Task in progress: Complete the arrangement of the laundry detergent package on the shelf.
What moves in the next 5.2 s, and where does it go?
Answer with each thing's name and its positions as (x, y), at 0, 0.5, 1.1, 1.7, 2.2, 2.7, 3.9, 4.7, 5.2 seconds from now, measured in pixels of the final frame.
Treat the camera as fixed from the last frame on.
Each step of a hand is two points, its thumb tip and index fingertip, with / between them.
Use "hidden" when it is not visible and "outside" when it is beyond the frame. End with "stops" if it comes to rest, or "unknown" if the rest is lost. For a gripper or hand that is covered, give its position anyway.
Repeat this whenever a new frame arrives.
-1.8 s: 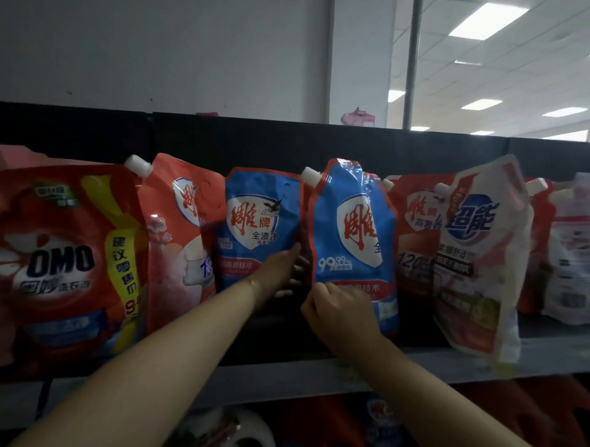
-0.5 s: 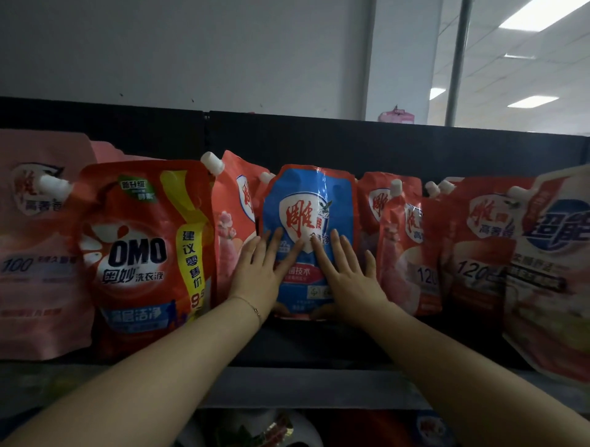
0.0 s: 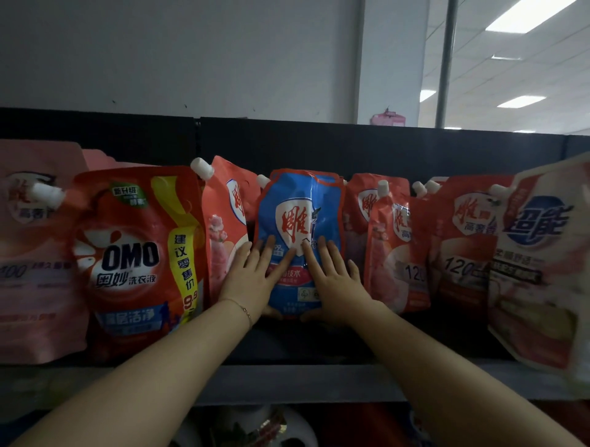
blue Diao detergent pouch: (299, 241) (302, 243) (315, 242) stops
red Diao 120 detergent pouch: (397, 251) (397, 251) (407, 253) (406, 250) (408, 234) (391, 235) (411, 237) stops
red Diao 120 detergent pouch: (226, 229) (226, 229) (226, 229) (226, 229) (226, 229) (226, 229) (232, 245) (247, 252) (234, 243)
left hand: (288, 309)/(293, 241) (314, 288)/(301, 258) (395, 249)/(367, 247) (399, 197)/(386, 207) (392, 182)/(378, 187) (391, 233)/(372, 198) (225, 239)/(203, 256) (263, 224)/(258, 249) (216, 196)/(231, 213)
right hand: (298, 313)/(308, 239) (343, 283)/(345, 251) (395, 320)/(402, 265) (387, 313)/(400, 261) (378, 281)/(398, 239) (361, 288)/(354, 254) (271, 308)/(254, 265) (280, 303)/(266, 254) (282, 289)/(268, 259)

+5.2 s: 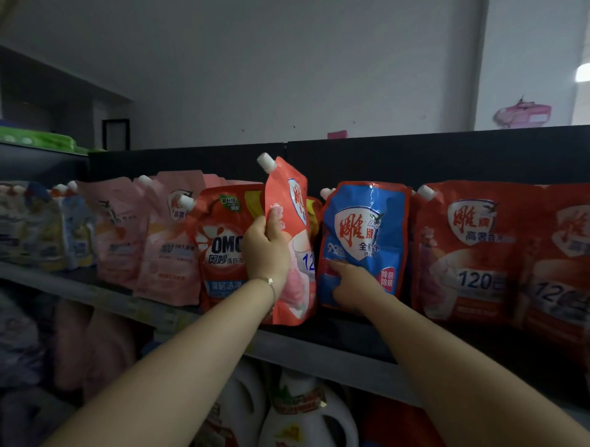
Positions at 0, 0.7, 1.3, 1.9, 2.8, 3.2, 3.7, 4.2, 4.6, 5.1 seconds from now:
red Diao 120 detergent pouch: (289, 241) (387, 231) (490, 261) (479, 260) (518, 273) (546, 268) stops
white Chaoneng detergent pouch: outside outside outside outside outside outside outside (515, 248) (516, 254) (435, 270)
left hand: (273, 206)/(286, 219) (338, 188)/(355, 192) (446, 252)/(424, 238) (440, 309)/(455, 246) (518, 346)/(523, 316) (539, 361)/(544, 328) (526, 327)/(529, 325) (480, 277)/(533, 292) (412, 256)/(437, 270) (379, 286)/(383, 287)
right hand: (334, 286)/(326, 260) (433, 243)/(424, 255) (488, 271)/(544, 273) (499, 298)/(502, 254) (577, 329)/outside outside outside outside (564, 308)/(555, 333) (492, 304)/(486, 308)

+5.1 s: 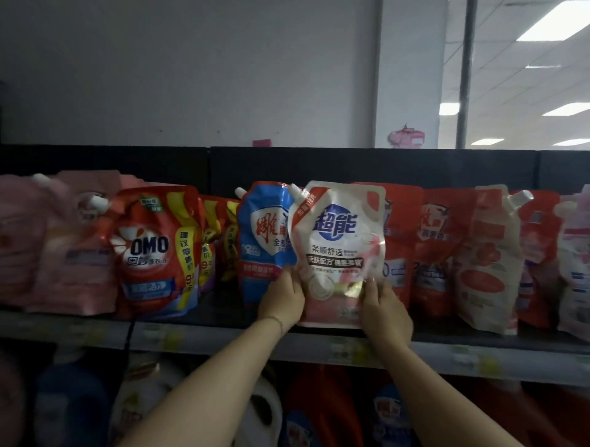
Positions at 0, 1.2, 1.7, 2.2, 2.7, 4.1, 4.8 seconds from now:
white Chaoneng detergent pouch: (336, 255) (327, 252) (328, 251) (325, 252) (317, 248) stops
red Diao 120 detergent pouch: (440, 251) (440, 251) (440, 251) (440, 251) (440, 251) (440, 243) (472, 248)
left hand: (294, 271)/(297, 273) (280, 284)/(283, 292) (286, 278)/(287, 293) (325, 302)/(281, 272) (316, 294)/(310, 263) (386, 300)/(377, 262) (382, 301)/(371, 259)
right hand: (372, 276)/(371, 281) (365, 283)/(366, 292) (360, 281)/(359, 298) (332, 312)/(340, 279) (320, 307)/(314, 290) (420, 272)/(429, 274) (451, 279)/(457, 280)

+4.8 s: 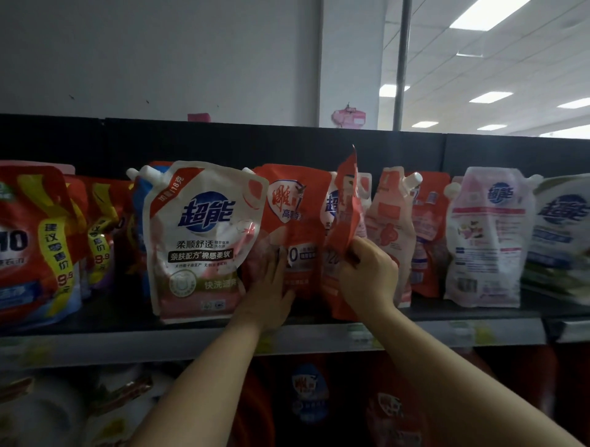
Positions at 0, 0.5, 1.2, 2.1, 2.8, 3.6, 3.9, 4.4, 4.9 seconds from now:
white Chaoneng detergent pouch: (201, 242) (201, 242) (201, 242) (201, 242) (201, 242) (202, 238) (205, 240) (190, 220) (170, 209)
red Diao 120 detergent pouch: (345, 235) (306, 225) (287, 240) (283, 234) (291, 235) stops
left hand: (293, 286)/(282, 245) (285, 241)/(292, 246) (276, 253)/(247, 223) (286, 289)/(276, 233) (283, 299)/(285, 248) (227, 271)/(151, 251) (227, 288)/(204, 277) (199, 268)/(178, 260) (192, 268)/(172, 251)
right hand: (348, 262)/(349, 264) (323, 251)/(324, 253) (305, 253)/(331, 229) (286, 290)/(295, 235) (284, 298)/(293, 242) (274, 292)/(294, 250) (276, 299)/(292, 262) (275, 297)/(293, 262) (257, 267)/(279, 262)

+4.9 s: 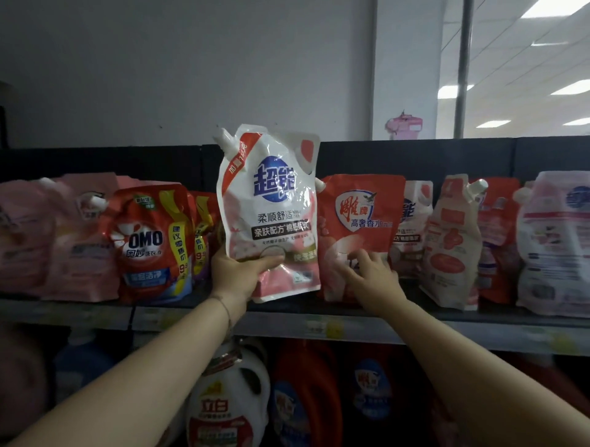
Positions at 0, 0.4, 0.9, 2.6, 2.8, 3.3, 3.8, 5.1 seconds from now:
white Chaoneng detergent pouch: (271, 214) (365, 218) (505, 225) (509, 243) (499, 242) (486, 242) (461, 236) (448, 232)
white and pink detergent pouch: (452, 242) (452, 242) hidden (406, 230) (409, 232) hidden hidden hidden
left hand: (282, 260)/(267, 247) (368, 267)/(351, 243) (494, 280)/(468, 244) (425, 261)/(406, 267) (420, 247)/(421, 260) (447, 295)/(466, 242) (419, 266)/(438, 234) (423, 273)/(419, 236)
right hand: (331, 262)/(347, 261) (360, 257)/(388, 240) (475, 259)/(508, 240) (489, 263)/(508, 260) (479, 259)/(503, 257) (458, 280)/(488, 243) (440, 293)/(447, 236) (428, 281)/(424, 237)

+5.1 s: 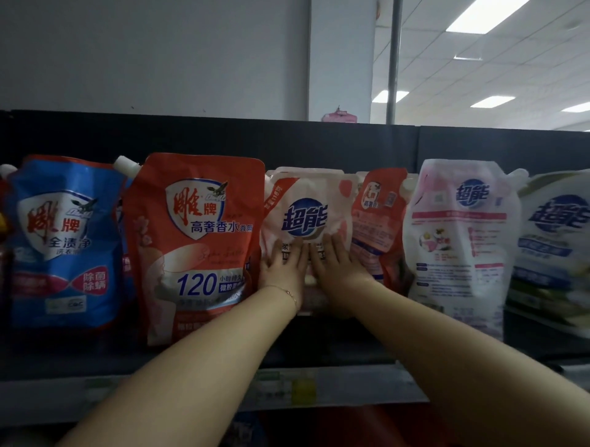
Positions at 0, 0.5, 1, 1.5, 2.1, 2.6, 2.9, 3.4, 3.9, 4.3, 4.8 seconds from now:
white Chaoneng detergent pouch: (307, 240) (281, 244) stops
red Diao 120 detergent pouch: (379, 229) (408, 249) (421, 243) (438, 261) (361, 266) (306, 253) (19, 237) outside outside (39, 250) outside
left hand: (307, 288)/(305, 241) (383, 293)/(364, 287) (396, 273)/(380, 287) (381, 292)/(372, 285) (317, 310)/(317, 291) (325, 298)/(279, 240) (218, 284)/(154, 221) (187, 290)/(193, 248) (161, 351)/(176, 259) (176, 334)/(177, 250) (139, 335)/(168, 260)
right hand: (311, 300)/(311, 241) (387, 308)/(396, 314) (410, 308)/(412, 305) (414, 293)/(416, 302) (363, 293)/(363, 270) (310, 278)/(337, 253) (217, 247)/(258, 240) (170, 313)/(203, 241) (167, 352)/(182, 251) (174, 336)/(196, 250) (161, 343)/(190, 254)

